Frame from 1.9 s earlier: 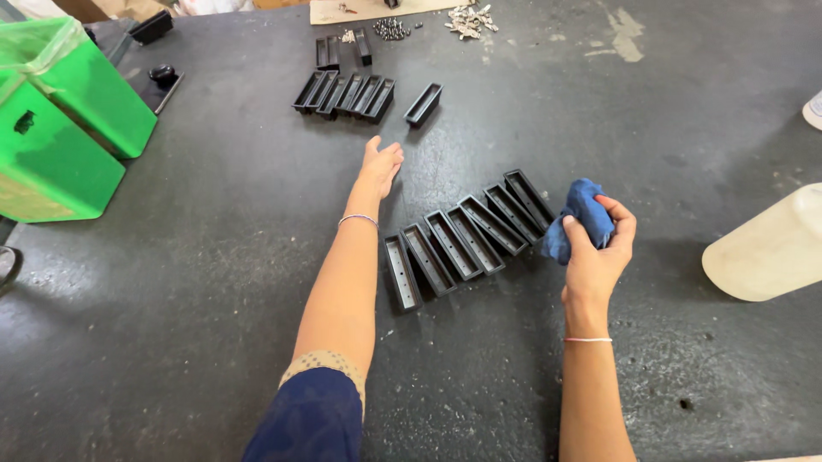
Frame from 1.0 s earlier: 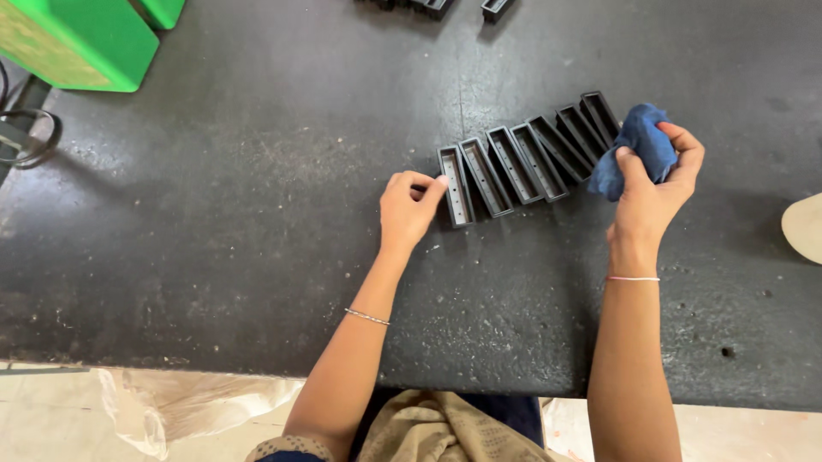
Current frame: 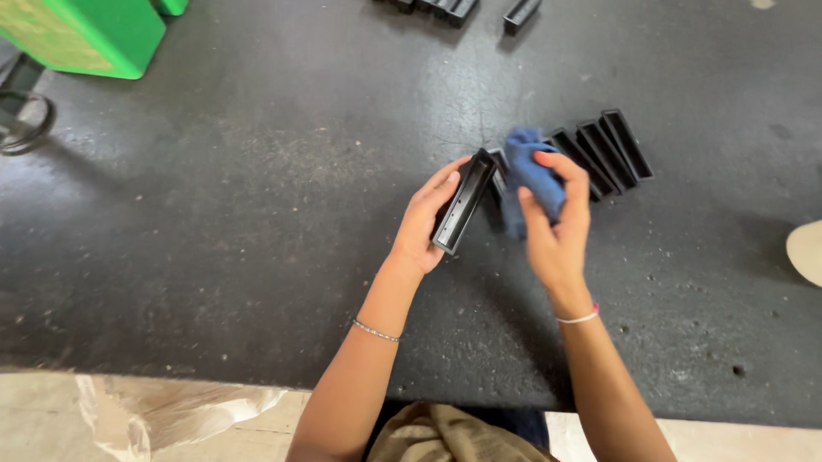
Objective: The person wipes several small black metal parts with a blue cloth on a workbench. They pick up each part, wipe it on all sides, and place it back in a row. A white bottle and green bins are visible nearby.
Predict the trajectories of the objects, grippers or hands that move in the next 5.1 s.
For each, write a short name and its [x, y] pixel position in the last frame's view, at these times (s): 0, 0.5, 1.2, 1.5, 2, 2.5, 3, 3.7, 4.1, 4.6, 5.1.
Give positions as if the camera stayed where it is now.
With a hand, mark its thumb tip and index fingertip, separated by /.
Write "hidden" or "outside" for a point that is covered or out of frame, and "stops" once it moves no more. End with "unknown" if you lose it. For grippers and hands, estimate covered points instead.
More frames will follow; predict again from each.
blue cloth: [530, 177] [438, 237] [500, 211] [489, 202] [452, 240] [494, 202] [442, 234] [432, 266] [548, 182] [565, 175] [535, 180]
black rectangular metal part: [464, 201] [462, 193] [451, 201] [461, 218] [420, 184] [442, 200] [461, 195] [436, 190] [426, 186] [424, 185] [437, 197]
left hand: [455, 177]/[470, 162] [448, 172]/[462, 155] [444, 175]/[461, 159] [459, 186]/[477, 171] [415, 164]/[436, 144] [437, 169]/[448, 154] [453, 178]/[459, 161] [424, 159]/[439, 146] [413, 155]/[433, 140] [411, 153]/[427, 139] [429, 164]/[445, 153]
right hand: [527, 190]/[544, 157] [470, 256]/[438, 232] [527, 232]/[508, 207] [515, 235]/[489, 208] [489, 260]/[454, 241] [503, 219]/[503, 192] [468, 256]/[451, 229] [468, 278]/[440, 259] [544, 196]/[556, 176] [557, 179]/[574, 167] [539, 206]/[538, 176]

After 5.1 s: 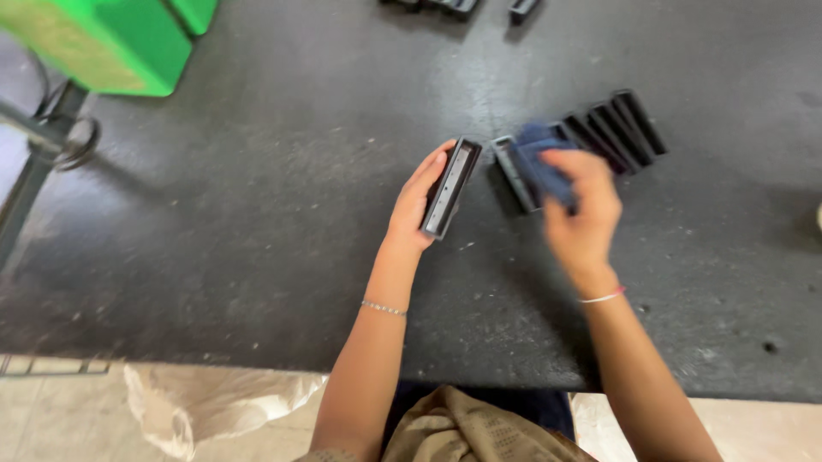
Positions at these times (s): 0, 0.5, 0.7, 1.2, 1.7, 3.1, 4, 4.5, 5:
blue cloth: [545, 163] [521, 164] [539, 154] [515, 131] [532, 109] [493, 123] [476, 131] [439, 263] [542, 131]
black rectangular metal part: [451, 189] [493, 216] [495, 209] [484, 199] [462, 176] [446, 173] [444, 174] [435, 167] [428, 167]
left hand: [440, 155]/[456, 144] [490, 178]/[500, 167] [491, 175]/[503, 164] [478, 160]/[491, 148] [442, 143]/[458, 128] [434, 142]/[453, 129] [426, 140]/[452, 117] [414, 137]/[443, 114] [406, 140]/[435, 130]
right hand: [551, 188]/[547, 158] [527, 185]/[531, 154] [540, 165]/[555, 136] [510, 148]/[517, 113] [523, 126]/[534, 91] [505, 147]/[494, 112] [487, 156]/[482, 117] [480, 270]/[433, 250] [533, 144]/[549, 112]

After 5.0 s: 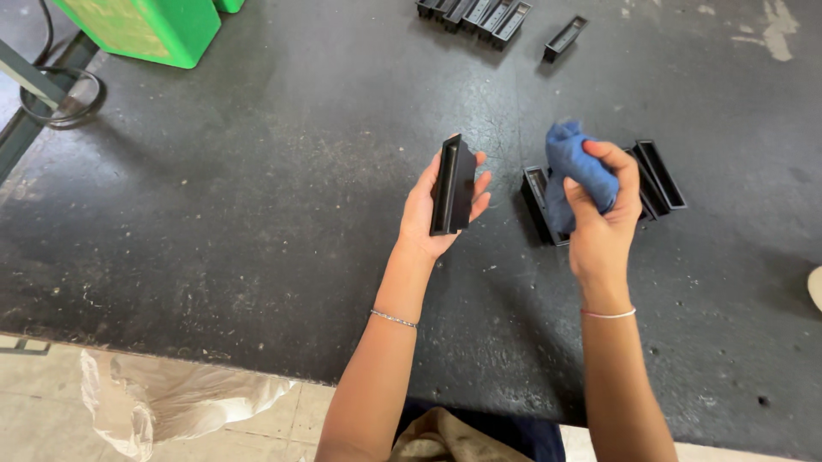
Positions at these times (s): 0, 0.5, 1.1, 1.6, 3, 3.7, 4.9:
blue cloth: [578, 168] [584, 180] [551, 185] [478, 166] [616, 190] [621, 188] [646, 189]
black rectangular metal part: [452, 185] [453, 190] [471, 197] [474, 209] [450, 177] [461, 165] [514, 43]
left hand: [436, 155]/[464, 149] [440, 156]/[461, 162] [446, 157]/[472, 165] [450, 167]/[477, 167] [431, 155]/[428, 149] [437, 201]/[452, 182] [515, 60]/[490, 49]
right hand: [566, 179]/[588, 151] [573, 187]/[597, 157] [544, 191]/[559, 164] [497, 190]/[482, 152] [611, 198]/[626, 178] [615, 197]/[633, 174] [642, 205]/[663, 176]

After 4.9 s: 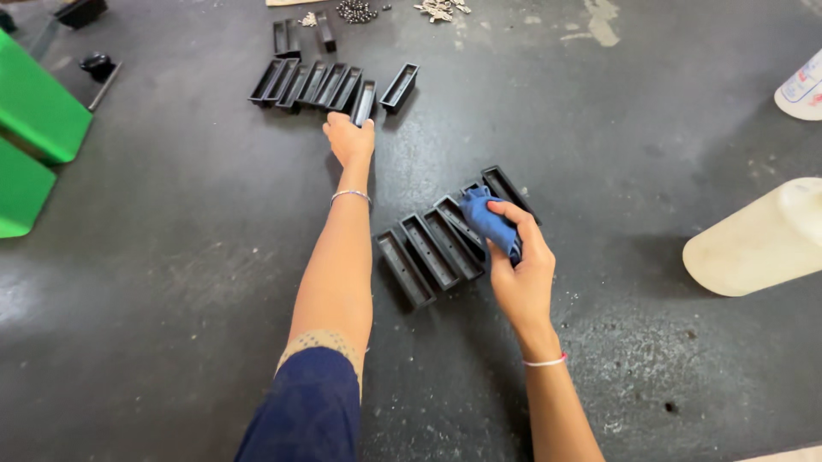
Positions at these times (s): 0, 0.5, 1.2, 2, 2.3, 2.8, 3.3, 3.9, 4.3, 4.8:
blue cloth: [491, 221] [490, 226] [504, 211] [506, 213] [459, 235] [355, 245] [379, 309] [361, 290] [376, 329] [332, 229]
black rectangular metal part: [406, 268] [406, 268] [406, 268] [356, 273] [349, 279] [350, 295] [330, 270] [341, 271] [318, 273] [326, 289]
black rectangular metal part: [399, 86] [404, 84] [380, 98] stops
left hand: [371, 116]/[343, 114] [387, 99]/[390, 85] [378, 138]/[368, 118] [350, 235]/[356, 245] [340, 231]/[366, 231] [359, 237]/[373, 222] [335, 228]/[360, 213] [344, 230]/[363, 221] [321, 226]/[340, 213] [336, 229]/[349, 218]
right hand: [495, 236]/[498, 206] [493, 241]/[497, 212] [507, 226]/[512, 198] [502, 222]/[512, 192] [457, 242]/[464, 207] [378, 258]/[346, 234] [409, 310]/[367, 297] [403, 307]/[357, 282] [404, 340]/[369, 318] [352, 249]/[329, 216]

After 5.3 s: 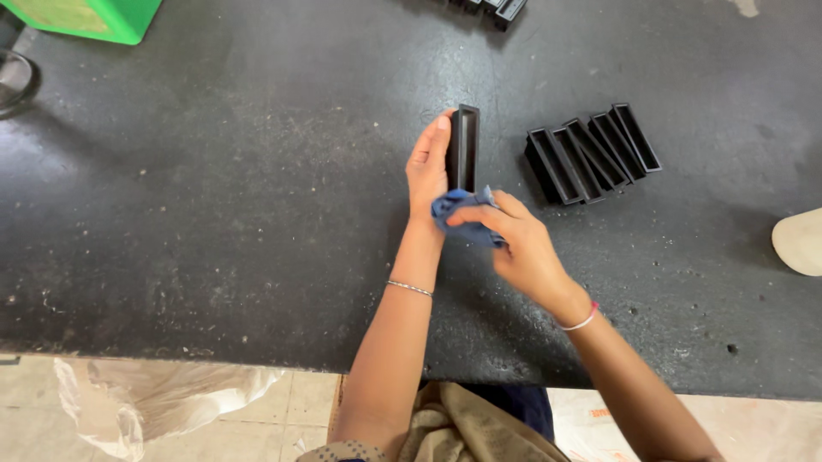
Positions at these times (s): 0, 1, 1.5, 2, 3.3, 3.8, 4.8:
blue cloth: [465, 216] [488, 119] [467, 240] [490, 134] [511, 129] [471, 211] [501, 214]
black rectangular metal part: [464, 154] [460, 163] [441, 154] [456, 159] [474, 161] [432, 144] [421, 149]
left hand: [441, 125]/[453, 118] [450, 126]/[466, 102] [424, 117]/[442, 92] [444, 118]/[461, 92] [448, 117]/[477, 122] [393, 116]/[432, 114] [368, 129]/[384, 111]
right hand: [500, 243]/[458, 219] [486, 136]/[490, 101] [503, 258]/[461, 223] [500, 168]/[480, 122] [513, 154]/[504, 107] [494, 242]/[455, 200] [522, 246]/[488, 195]

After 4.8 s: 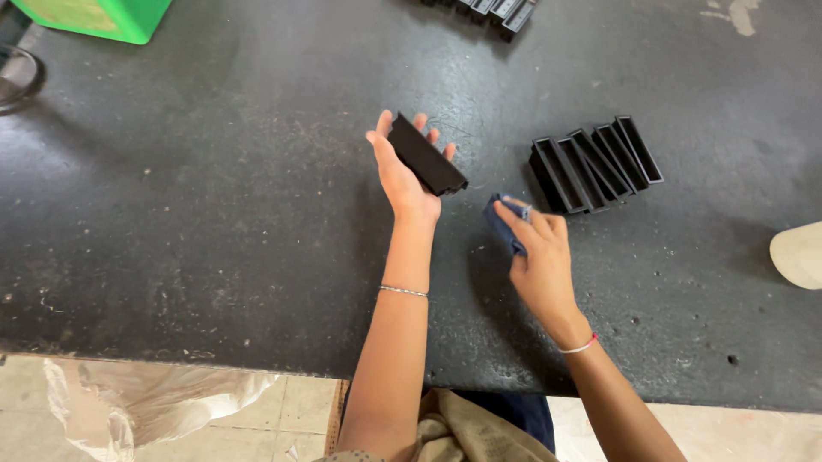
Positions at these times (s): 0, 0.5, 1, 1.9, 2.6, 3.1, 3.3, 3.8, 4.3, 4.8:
blue cloth: [506, 222] [489, 197] [499, 183] [561, 142] [515, 131] [459, 218] [471, 272] [471, 179] [452, 227] [521, 168]
black rectangular metal part: [426, 155] [420, 161] [408, 155] [480, 187] [468, 182] [450, 162] [448, 168] [441, 168] [414, 156] [427, 160]
left hand: [375, 134]/[390, 116] [380, 140]/[398, 140] [362, 136]/[391, 130] [477, 139]/[490, 153] [447, 129]/[471, 136] [432, 122]/[452, 140] [428, 117]/[450, 140] [417, 117]/[443, 141] [378, 125]/[413, 145] [396, 124]/[436, 127]
right hand: [526, 254]/[494, 203] [507, 231]/[477, 175] [516, 220]/[493, 167] [576, 170]/[557, 136] [533, 160]/[513, 124] [497, 238]/[460, 221] [513, 276]/[472, 277] [501, 216]/[461, 175] [486, 257]/[444, 227] [529, 192]/[519, 154]

